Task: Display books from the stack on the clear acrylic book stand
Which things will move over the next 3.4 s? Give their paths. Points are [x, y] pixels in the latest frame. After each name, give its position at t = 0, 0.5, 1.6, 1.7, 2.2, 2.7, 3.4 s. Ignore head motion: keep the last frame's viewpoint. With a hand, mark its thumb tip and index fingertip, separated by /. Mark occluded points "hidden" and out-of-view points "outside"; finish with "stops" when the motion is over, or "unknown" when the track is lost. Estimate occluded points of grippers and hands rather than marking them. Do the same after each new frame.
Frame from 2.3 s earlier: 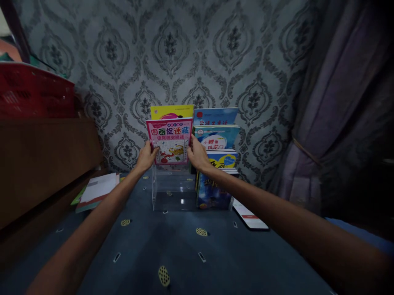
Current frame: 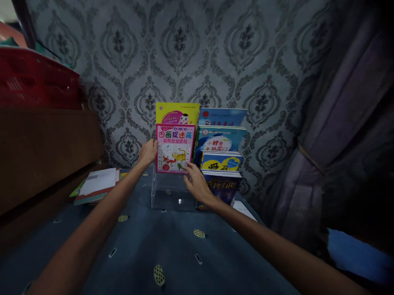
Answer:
left hand: [156, 141]/[157, 145] [155, 142]/[157, 147] [157, 147]/[159, 149] [157, 147]/[159, 150] [144, 159]/[147, 157] [144, 191]/[147, 189] [118, 182]/[111, 179]
right hand: [185, 175]/[180, 166] [190, 174]/[187, 161] [187, 191]/[182, 181] [187, 192]/[182, 182] [137, 234]/[132, 218] unknown

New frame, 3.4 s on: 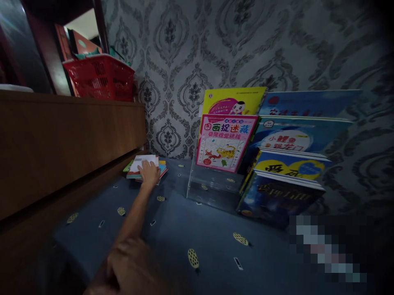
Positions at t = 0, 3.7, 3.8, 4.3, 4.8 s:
white booklet with grey lines: [144, 164] [171, 212] [168, 222] [188, 235] [196, 240]
left hand: [159, 168]/[153, 164] [210, 100]/[209, 109] [196, 111]/[197, 117] [173, 214]/[176, 210] [182, 216]/[187, 209]
right hand: outside/[101, 277] [186, 235]/[180, 230] [189, 239]/[181, 233] [214, 235]/[205, 234] [221, 234]/[208, 233]

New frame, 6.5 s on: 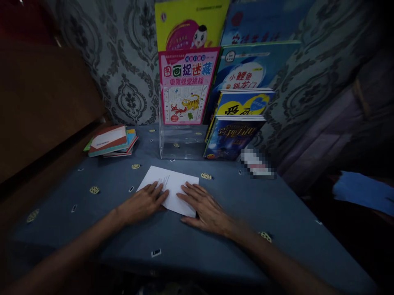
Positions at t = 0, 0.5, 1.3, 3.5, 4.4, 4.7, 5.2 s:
white booklet with grey lines: [171, 188] [180, 184] [178, 195] [154, 196] [155, 203] [155, 203] [151, 207]
left hand: [162, 206]/[168, 193] [157, 181]/[155, 181] [171, 180]/[178, 177] [158, 180]/[165, 171] [158, 180]/[161, 173] [152, 179]/[153, 173] [140, 182]/[142, 170]
right hand: [182, 222]/[176, 196] [196, 187]/[191, 191] [198, 184]/[196, 168] unknown

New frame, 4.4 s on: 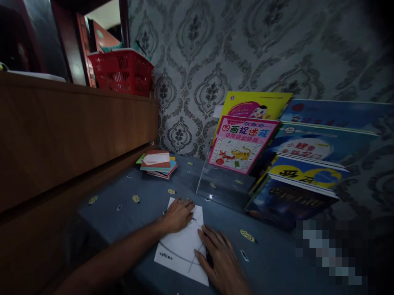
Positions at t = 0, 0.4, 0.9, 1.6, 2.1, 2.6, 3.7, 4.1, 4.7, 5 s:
white booklet with grey lines: [183, 238] [183, 239] [182, 241] [190, 237] [206, 246] [207, 239] stops
red-brown picture book: [156, 160] [156, 160] [156, 160] [156, 160] [160, 158] [159, 158] [150, 146] [151, 144] [153, 140] [161, 159]
left hand: [192, 214]/[195, 208] [186, 211]/[187, 205] [175, 208]/[179, 197] [182, 228]/[176, 209] [167, 168]/[166, 162] [164, 167]/[163, 162] [144, 143]/[144, 142] unknown
right hand: [198, 249]/[195, 230] [197, 262]/[194, 238] [194, 267]/[193, 239] [193, 268]/[196, 232] [215, 241]/[208, 237] [213, 244]/[206, 243] stops

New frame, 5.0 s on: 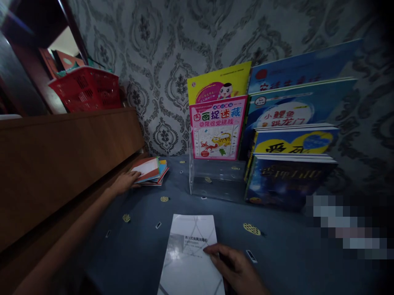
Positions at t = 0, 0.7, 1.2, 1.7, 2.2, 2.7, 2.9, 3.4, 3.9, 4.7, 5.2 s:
white booklet with grey lines: [192, 256] [192, 256] [193, 243] [197, 249] [216, 239] [228, 231] [220, 229] [212, 216] [215, 118] [214, 133] [214, 133]
left hand: [138, 180]/[139, 173] [132, 180]/[139, 176] [201, 227]/[203, 204] [187, 208]/[187, 201] [195, 220]/[199, 226] [207, 247]/[213, 255] [200, 232]/[204, 232] [196, 197]/[200, 200] [192, 129]/[198, 127] [194, 136]/[198, 133] [194, 137]/[196, 137]
right hand: [208, 254]/[201, 253] [210, 256]/[204, 252] [212, 257]/[204, 251] [217, 240]/[212, 233] [233, 217]/[232, 207] [252, 208]/[243, 206] [245, 217]/[233, 217] [235, 205]/[226, 198] [241, 119]/[237, 123] [233, 128]/[230, 126] [233, 141]/[238, 120]

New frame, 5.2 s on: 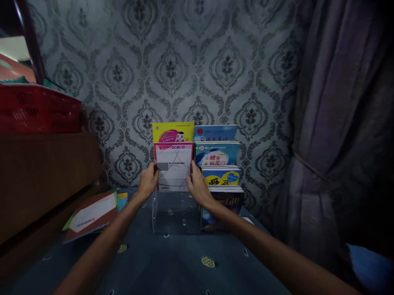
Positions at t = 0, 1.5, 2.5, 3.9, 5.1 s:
red-brown picture book: [92, 214] [93, 212] outside [150, 294] [151, 287]
left hand: [157, 171]/[159, 170] [91, 228]/[98, 217] [156, 280]/[160, 259] [122, 261]/[130, 251] outside

